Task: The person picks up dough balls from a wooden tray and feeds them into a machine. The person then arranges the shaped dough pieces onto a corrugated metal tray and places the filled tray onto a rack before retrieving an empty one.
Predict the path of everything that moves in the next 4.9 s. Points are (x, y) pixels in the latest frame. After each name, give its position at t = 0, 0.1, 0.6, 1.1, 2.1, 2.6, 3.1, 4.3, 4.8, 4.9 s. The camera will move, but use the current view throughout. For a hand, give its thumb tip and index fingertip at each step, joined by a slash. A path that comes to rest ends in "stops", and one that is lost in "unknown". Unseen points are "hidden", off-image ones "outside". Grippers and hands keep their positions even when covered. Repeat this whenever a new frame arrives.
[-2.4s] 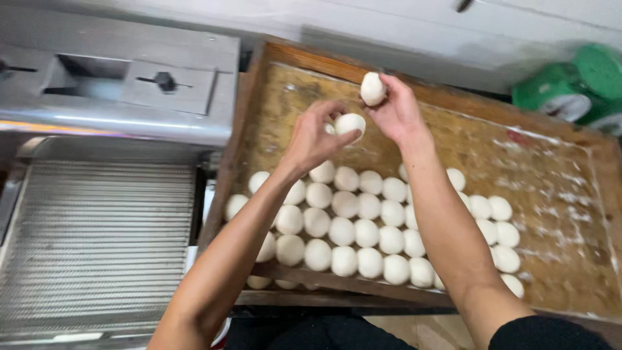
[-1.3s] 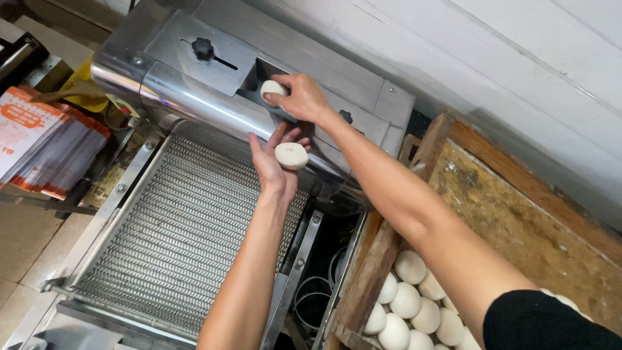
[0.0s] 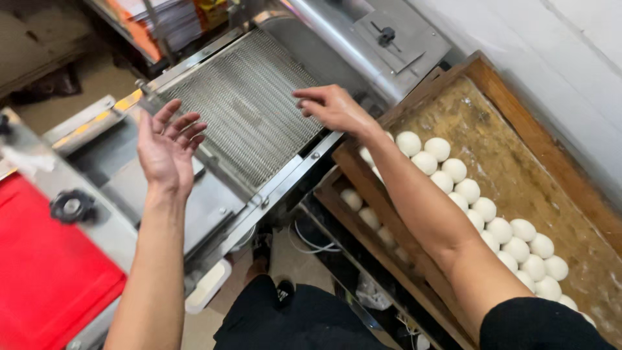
elongated dough roll: hidden hidden outside (52, 327) outside hidden hidden hidden hidden hidden
elongated dough roll: hidden hidden hidden hidden hidden hidden hidden hidden (28, 330) outside
left hand: (143, 114)/(179, 104) (89, 168)/(129, 151) outside outside outside outside outside outside outside outside
right hand: (308, 105)/(296, 93) (256, 145)/(243, 133) outside/(45, 346) (77, 316)/(83, 296) outside outside (11, 349)/(26, 328) outside (66, 320)/(79, 301) (31, 334)/(44, 315)

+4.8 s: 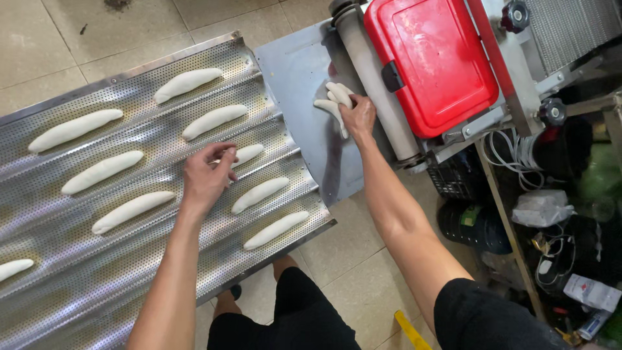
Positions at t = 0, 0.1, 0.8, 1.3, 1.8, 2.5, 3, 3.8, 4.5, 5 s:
elongated dough roll: (340, 94) (341, 94) (24, 278) (18, 316) stops
elongated dough roll: hidden hidden (357, 137) (357, 137) (349, 88) (222, 253) (155, 267) stops
elongated dough roll: hidden hidden (351, 139) (351, 139) (351, 139) (351, 139) (351, 139) (344, 118) (213, 275) (151, 302)
elongated dough roll: hidden hidden (347, 117) (347, 117) (347, 117) (347, 117) (347, 117) (347, 117) (347, 117) (306, 113)
left hand: (234, 152)/(235, 147) (246, 146)/(247, 142) (25, 242)/(32, 239) (94, 231)/(90, 231) (245, 149)/(246, 143) (215, 195)/(222, 191) (149, 224)/(127, 233) (292, 155)/(287, 151) (193, 250)/(185, 252) (196, 211)/(192, 207)
right hand: (341, 104)/(348, 96) (340, 99)/(349, 90) (80, 250)/(67, 233) (280, 132)/(279, 124) (348, 97)/(363, 98) (250, 209)/(236, 194) (264, 148)/(260, 139) (340, 125)/(341, 103) (242, 245)/(230, 236) (322, 114)/(316, 97)

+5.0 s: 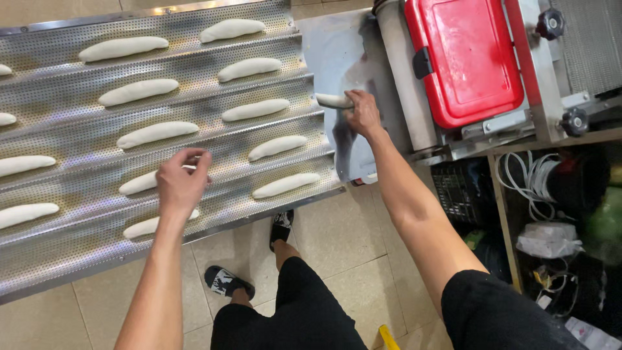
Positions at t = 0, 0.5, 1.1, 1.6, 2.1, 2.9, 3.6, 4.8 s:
elongated dough roll: (333, 100) (329, 108) (133, 219) (132, 230) (132, 230) hidden hidden hidden
corrugated metal baking tray: hidden hidden hidden hidden outside outside outside (53, 198)
left hand: (209, 156)/(206, 154) (284, 127)/(272, 121) (126, 196)/(133, 193) (104, 209)/(92, 209) outside outside outside (17, 251)/(51, 241)
right hand: (347, 109)/(346, 91) (333, 121)/(336, 102) (164, 217)/(153, 195) (177, 227)/(154, 212) outside outside (74, 156)/(81, 155) (315, 258)/(317, 244)

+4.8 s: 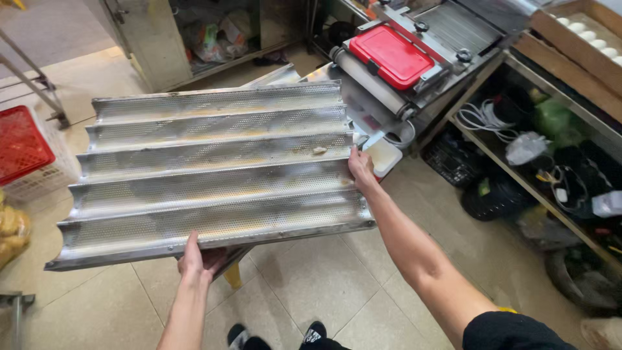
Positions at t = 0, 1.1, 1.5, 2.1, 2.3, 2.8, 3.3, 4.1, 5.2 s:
corrugated metal baking tray: (214, 170) (225, 154) (228, 166) (228, 166) (228, 166) (228, 166) hidden hidden hidden
small bread scrap: (319, 150) (319, 150) (327, 129) (339, 101) (343, 92) (473, 155) (512, 175) hidden hidden
left hand: (193, 234)/(201, 241) (239, 211)/(241, 219) (278, 155)/(254, 153) (321, 138)/(286, 126) (320, 122)/(298, 112) (441, 110)/(441, 111) (511, 137)/(509, 144) outside outside
right hand: (353, 147)/(351, 154) (295, 116)/(295, 104) (289, 117)/(294, 115) (302, 93)/(306, 110) (342, 86)/(339, 93) (482, 149)/(474, 145) (528, 170)/(515, 168) outside outside

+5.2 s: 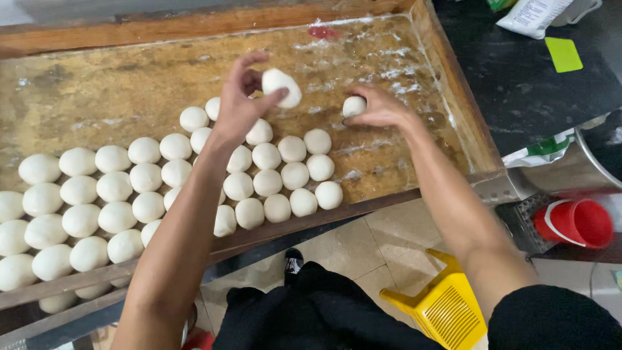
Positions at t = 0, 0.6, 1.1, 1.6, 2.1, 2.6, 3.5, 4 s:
white dough ball: (281, 88) (67, 153) outside outside outside outside hidden hidden
white dough ball: (354, 107) (344, 76) outside outside hidden hidden hidden hidden
white dough ball: (317, 141) (346, 158) outside outside outside hidden hidden hidden
white dough ball: (193, 120) (193, 120) hidden hidden hidden hidden (196, 119) (169, 88)
left hand: (281, 94)/(275, 79) (346, 167)/(349, 148) outside outside outside outside (208, 126)/(196, 112) (170, 75)/(167, 74)
right hand: (349, 120)/(347, 89) (342, 64)/(339, 64) outside outside outside outside (223, 79)/(223, 65) (254, 118)/(256, 102)

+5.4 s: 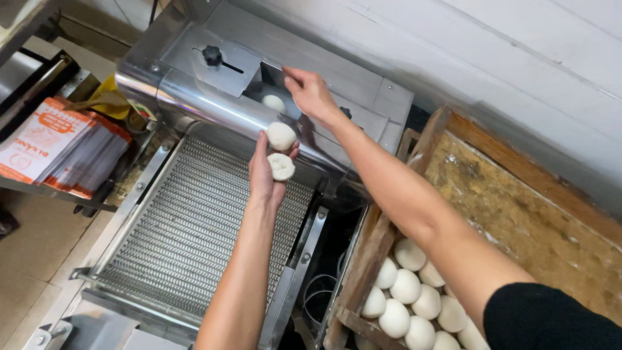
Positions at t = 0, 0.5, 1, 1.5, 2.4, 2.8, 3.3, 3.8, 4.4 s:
white dough ball: (281, 166) (288, 148) (281, 89) hidden hidden hidden hidden hidden hidden
white dough ball: (281, 135) (270, 97) hidden hidden hidden hidden hidden hidden hidden
left hand: (260, 134)/(280, 131) (250, 130)/(281, 118) (250, 134)/(271, 118) (179, 242)/(205, 218) outside outside outside outside outside
right hand: (281, 83)/(280, 72) (269, 79)/(271, 62) (276, 92)/(280, 76) (345, 135)/(336, 125) outside outside outside outside outside

